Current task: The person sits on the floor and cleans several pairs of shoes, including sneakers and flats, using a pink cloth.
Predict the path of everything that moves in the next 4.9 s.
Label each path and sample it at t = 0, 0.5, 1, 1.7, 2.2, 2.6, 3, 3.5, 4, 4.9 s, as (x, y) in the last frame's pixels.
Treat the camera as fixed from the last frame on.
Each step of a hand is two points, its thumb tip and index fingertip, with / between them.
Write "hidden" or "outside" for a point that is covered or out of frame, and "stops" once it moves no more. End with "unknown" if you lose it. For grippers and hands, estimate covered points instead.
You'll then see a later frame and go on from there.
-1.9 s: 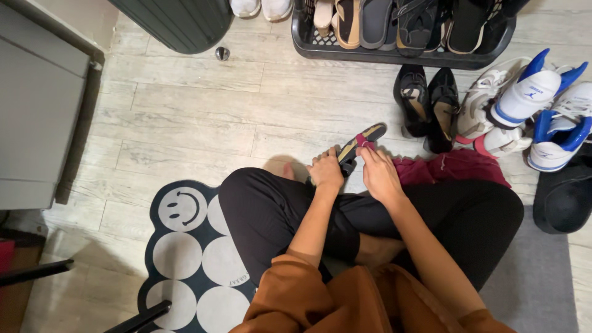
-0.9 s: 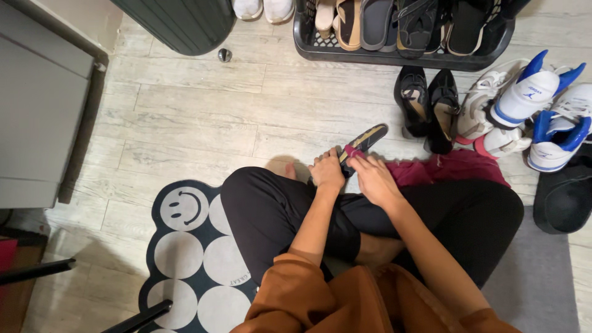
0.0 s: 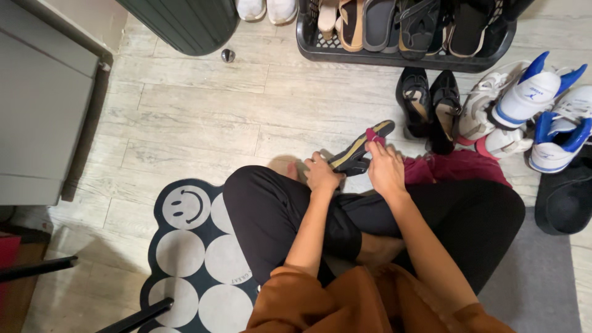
black strap shoe with tan sole: (359, 150) (363, 146) (367, 144) (356, 141) (363, 137) (355, 133) stops
dark pink cloth: (445, 168) (444, 170) (440, 171) (444, 170) (441, 170) (436, 171) stops
left hand: (344, 177)/(319, 154) (345, 160)/(330, 151) (352, 179)/(327, 133) (334, 141)/(317, 151) (350, 153)/(334, 152) (331, 142)/(340, 155) (329, 141)/(329, 144) (329, 144)/(325, 155) (329, 150)/(314, 161) (339, 167)/(337, 156)
right hand: (374, 159)/(368, 149) (375, 161)/(369, 151) (361, 171)/(353, 163) (386, 159)/(380, 151) (372, 166)/(364, 157) (358, 173)/(349, 166) (355, 178)/(344, 169) (363, 167)/(355, 158) (353, 179)/(343, 168) (354, 175)/(346, 165)

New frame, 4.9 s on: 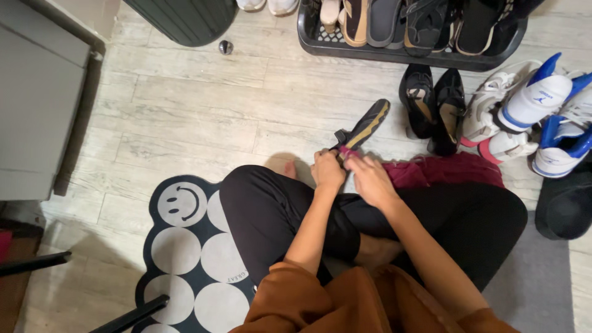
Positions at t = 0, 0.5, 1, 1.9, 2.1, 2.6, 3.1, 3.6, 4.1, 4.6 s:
dark pink cloth: (438, 171) (438, 168) (436, 168) (439, 171) (440, 172) (446, 171) (446, 166) (450, 165) (446, 168) (435, 163)
right hand: (357, 175)/(348, 164) (357, 172)/(348, 159) (356, 170)/(348, 157) (370, 165)/(360, 155) (372, 164)/(365, 152) (380, 157)/(373, 143) (379, 150)/(376, 138) (389, 144)/(386, 129) (400, 135)/(397, 120) (365, 156)/(358, 148)

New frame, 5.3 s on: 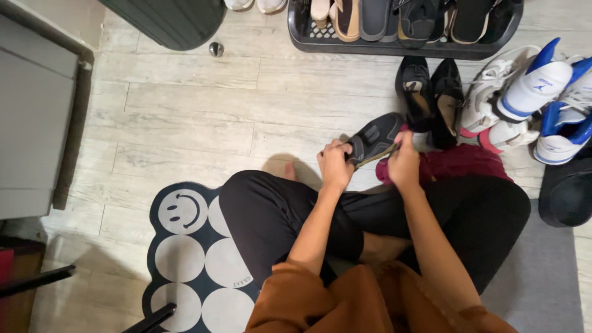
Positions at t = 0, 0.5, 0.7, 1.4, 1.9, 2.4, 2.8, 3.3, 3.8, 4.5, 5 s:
black strap shoe with tan sole: (368, 142) (359, 145) (356, 144) (355, 146) (359, 148) (358, 148) (357, 145) (364, 146) (358, 142) (361, 146) (357, 138)
left hand: (350, 163)/(350, 153) (350, 172)/(347, 148) (349, 175)/(348, 155) (348, 178)/(351, 158) (349, 180)/(352, 158) (362, 168)/(350, 144) (362, 163)/(348, 141) (362, 169)/(353, 137) (349, 138)/(350, 131) (349, 137)/(351, 139) (348, 135)/(354, 132)
right hand: (400, 151)/(398, 138) (387, 162)/(387, 145) (380, 169)/(380, 153) (388, 151)/(386, 137) (395, 148)/(391, 138) (380, 163)/(376, 153) (369, 169)/(362, 157) (366, 168)/(358, 151) (367, 175)/(357, 164) (366, 171)/(357, 163) (372, 190)/(364, 186)

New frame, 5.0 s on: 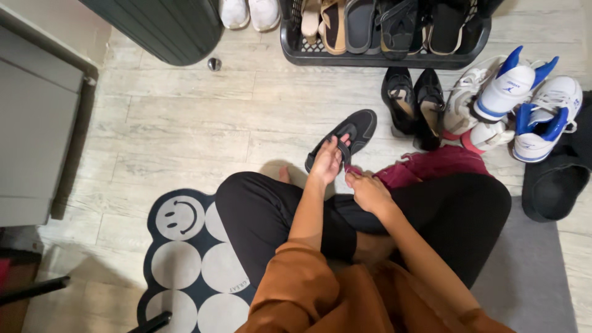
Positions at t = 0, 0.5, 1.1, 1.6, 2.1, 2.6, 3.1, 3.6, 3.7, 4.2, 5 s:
black strap shoe with tan sole: (343, 141) (349, 138) (358, 140) (427, 53) (451, 10) stops
dark pink cloth: (428, 166) (442, 163) (440, 165) (457, 147) (447, 111) (469, 116) (475, 150) (459, 157) (470, 151) (454, 154) (441, 154)
white and blue high-top sneaker: (508, 88) (508, 88) (508, 88) (508, 88) (508, 88) (508, 88) (508, 88) (508, 88) (511, 81) (457, 62) (349, 131)
left hand: (334, 138)/(340, 136) (330, 145)/(309, 134) (345, 164)/(342, 150) (386, 157)/(362, 116) (379, 175)/(356, 118) (380, 176)/(357, 118) (375, 180)/(367, 146) (517, 104)/(515, 87) (547, 107)/(536, 63) (452, 73)/(454, 78) (344, 136)/(342, 146)
right hand: (358, 187)/(351, 184) (374, 167)/(363, 163) (356, 161)/(377, 155) (453, 83)/(455, 83) (462, 12)/(467, 14) (459, 68)/(477, 52) (547, 109)/(555, 92) (509, 140)/(525, 136) (510, 138)/(521, 134) (508, 131)/(518, 132) (387, 154)/(379, 149)

